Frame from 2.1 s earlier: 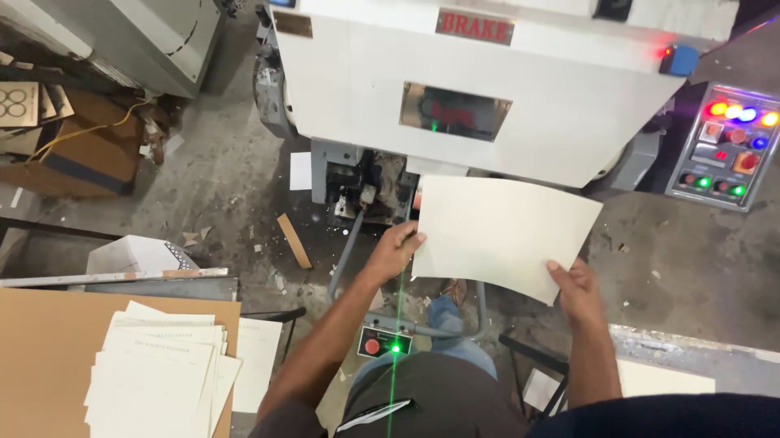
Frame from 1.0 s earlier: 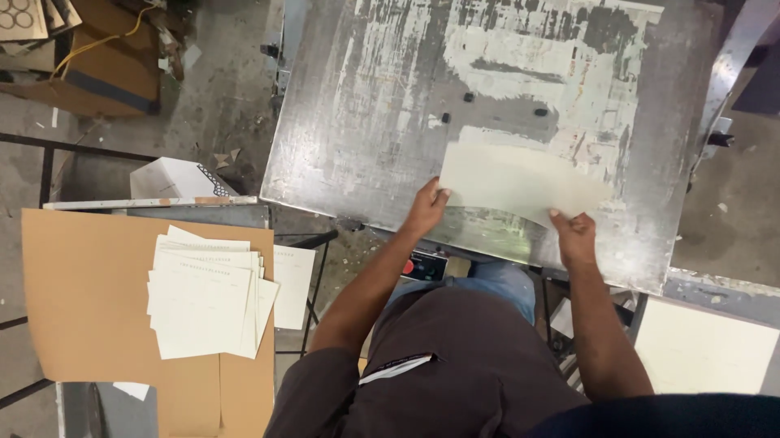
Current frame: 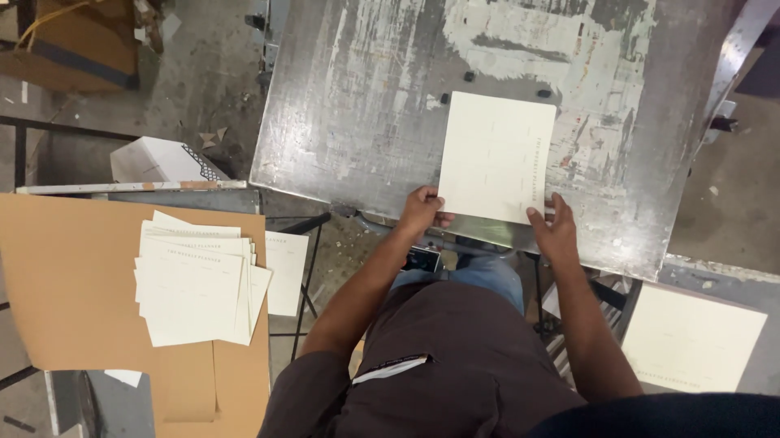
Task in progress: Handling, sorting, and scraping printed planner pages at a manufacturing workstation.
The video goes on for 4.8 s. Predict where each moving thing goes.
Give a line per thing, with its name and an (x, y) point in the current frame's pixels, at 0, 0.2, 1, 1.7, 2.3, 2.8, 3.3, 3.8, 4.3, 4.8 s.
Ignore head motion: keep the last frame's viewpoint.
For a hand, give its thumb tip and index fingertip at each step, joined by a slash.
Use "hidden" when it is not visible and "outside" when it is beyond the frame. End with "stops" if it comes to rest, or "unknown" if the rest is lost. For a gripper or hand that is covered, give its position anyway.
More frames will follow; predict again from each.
cream printed planner page: (496, 157) (491, 154) (490, 152) (486, 149) (479, 150) (467, 152) hidden hidden hidden hidden
cream printed planner pages: (692, 341) (692, 341) (692, 341) (692, 341) (692, 341) (692, 341) (692, 341) (692, 341) (741, 324) (729, 323)
left hand: (441, 198)/(443, 194) (436, 195)/(437, 190) (435, 208)/(432, 180) (425, 211)/(416, 184) (427, 275)/(429, 260) (424, 276)/(424, 266) (387, 270)/(385, 256) (387, 254)/(385, 245) (386, 249)/(384, 239) (383, 249)/(380, 241)
right hand: (528, 212)/(552, 193) (526, 196)/(540, 184) (516, 162)/(532, 149) (512, 157)/(538, 145) (520, 136)/(539, 108) (501, 134)/(524, 109) unknown

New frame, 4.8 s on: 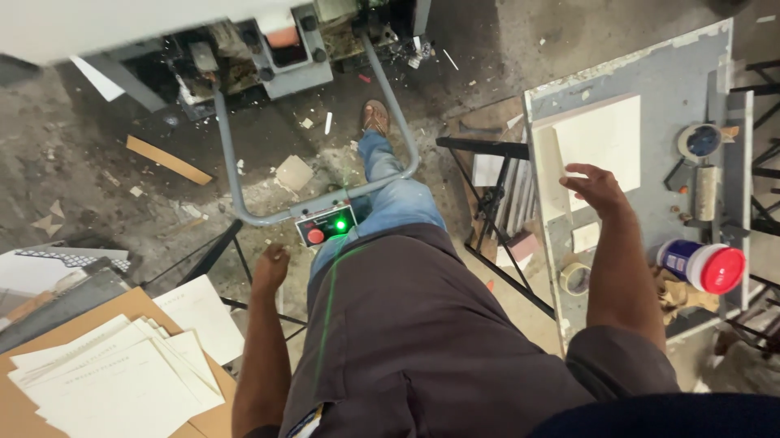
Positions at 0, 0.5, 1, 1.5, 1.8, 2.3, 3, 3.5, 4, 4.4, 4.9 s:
cream printed planner page: hidden (312, 94) (320, 111) (320, 107) (323, 105) (327, 115) (330, 136) (322, 146) (79, 344) (115, 392) (115, 392)
cream printed planner pages: (592, 148) (604, 176) (599, 177) (598, 177) (600, 182) (583, 168) stops
left hand: (287, 250)/(282, 243) (338, 210)/(333, 205) (325, 182)/(333, 143) (344, 186)/(338, 139) (369, 190)/(343, 139) (311, 160)/(279, 150) (319, 212)/(303, 206) (314, 215)/(323, 213) (173, 360)/(179, 354) (189, 375)/(194, 371) (275, 297)/(271, 290)
right hand: (564, 182)/(568, 170) (567, 202)/(571, 190) (571, 204)/(575, 190) (568, 206)/(572, 193) (569, 204)/(571, 192) (471, 168)/(481, 150) (404, 186)/(404, 155) (402, 183)/(398, 152) (412, 170)/(412, 152) (403, 174)/(404, 159) (552, 166)/(577, 145)

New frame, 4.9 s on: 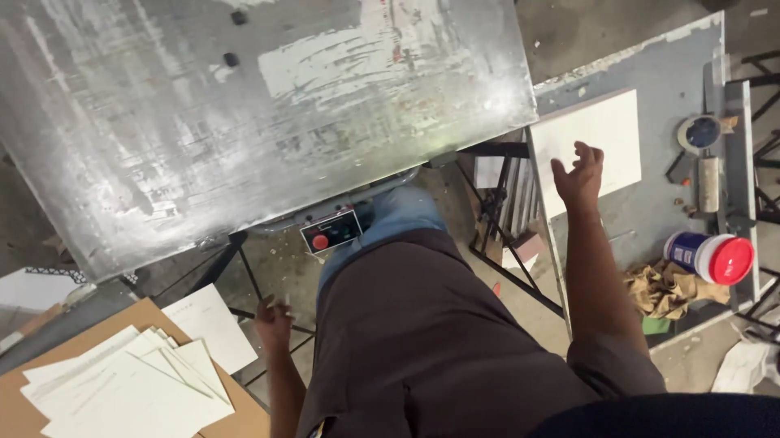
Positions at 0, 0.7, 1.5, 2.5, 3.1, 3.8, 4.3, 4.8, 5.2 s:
cream printed planner pages: (589, 150) (597, 151) (597, 151) (597, 149) (380, 114) (362, 154) (355, 154) (362, 164) (350, 117)
left hand: (276, 303)/(272, 296) (284, 284)/(281, 276) (289, 280)/(287, 274) (289, 278)/(287, 271) (314, 200)/(323, 193) (331, 206)/(340, 205) (333, 210)/(338, 204) (330, 221)/(324, 203) (311, 203)/(303, 177)
right hand: (553, 162)/(577, 140) (560, 191)/(561, 180) (556, 185)/(561, 177) (581, 169)/(586, 162) (421, 182)/(424, 179) (380, 208)/(385, 201) (387, 225)/(386, 204) (414, 166)/(409, 160) (404, 146)/(399, 129)

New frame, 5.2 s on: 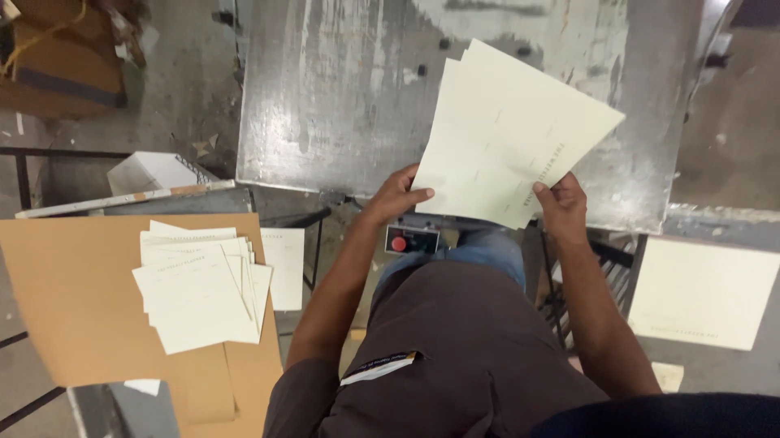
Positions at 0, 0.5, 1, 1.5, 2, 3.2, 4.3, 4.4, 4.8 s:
cream printed planner pages: (512, 136) (510, 149) (507, 159) (507, 153) (514, 166) (481, 140) stops
left hand: (432, 191)/(434, 169) (445, 158)/(446, 142) (446, 160)/(446, 148) (443, 164)/(444, 149) (439, 170)/(439, 156) (433, 174)/(435, 174) (433, 203)/(419, 156) stops
right hand: (535, 184)/(538, 169) (534, 171)/(545, 155) (525, 167)/(530, 153) (520, 173)/(520, 167) (523, 177)/(526, 164) (521, 165)/(531, 147) (525, 161)/(534, 144) (525, 158)/(535, 142) (524, 150)/(533, 134)

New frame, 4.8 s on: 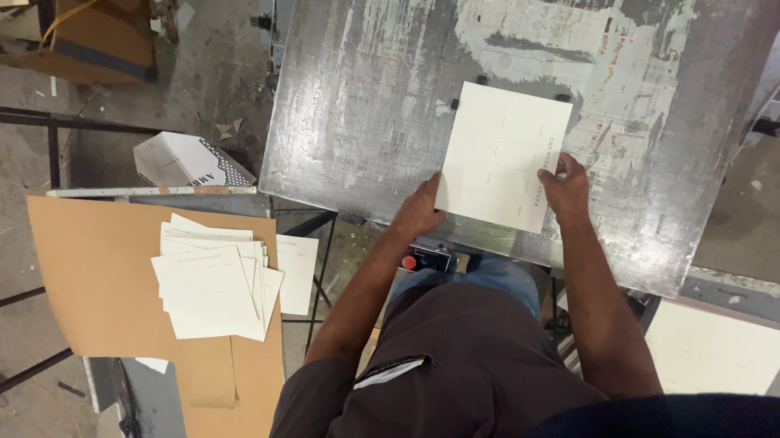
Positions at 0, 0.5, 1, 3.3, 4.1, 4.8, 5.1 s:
cream printed planner pages: (503, 156) (503, 157) (495, 160) hidden hidden hidden (519, 120)
left hand: (444, 215)/(435, 169) (441, 213)/(434, 172) (438, 215)/(431, 176) (388, 271)/(385, 259) (399, 244)/(399, 236) (404, 248)/(403, 240) (435, 265)/(431, 267)
right hand: (541, 172)/(552, 156) (542, 169)/(552, 156) (540, 169)/(555, 146) (556, 235)/(568, 196) (661, 325)/(731, 327) (688, 348)/(702, 335) (669, 350)/(689, 336)

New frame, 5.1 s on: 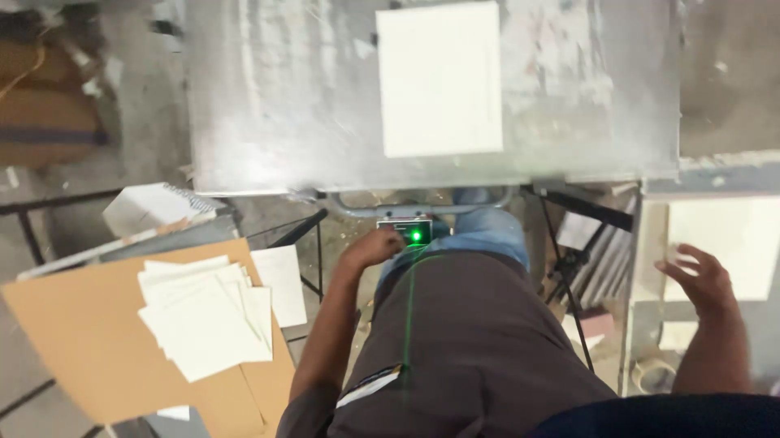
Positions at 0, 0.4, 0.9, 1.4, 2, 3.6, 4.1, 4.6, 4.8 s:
cream printed planner pages: (440, 79) (437, 108) (436, 151) (427, 119) (428, 109) (212, 166) (41, 342) (191, 291) (185, 318)
left hand: (401, 247)/(400, 249) (440, 193)/(425, 156) (437, 232)/(431, 193) (412, 180)/(424, 168) (433, 190)/(436, 184) (152, 191)/(145, 179) (75, 367)/(59, 364) (252, 297)/(244, 285) (270, 260)/(252, 257)
right hand: (659, 267)/(679, 247) (651, 267)/(679, 249) (647, 262)/(678, 248) (645, 257)/(678, 243) (642, 257)/(675, 244) unknown

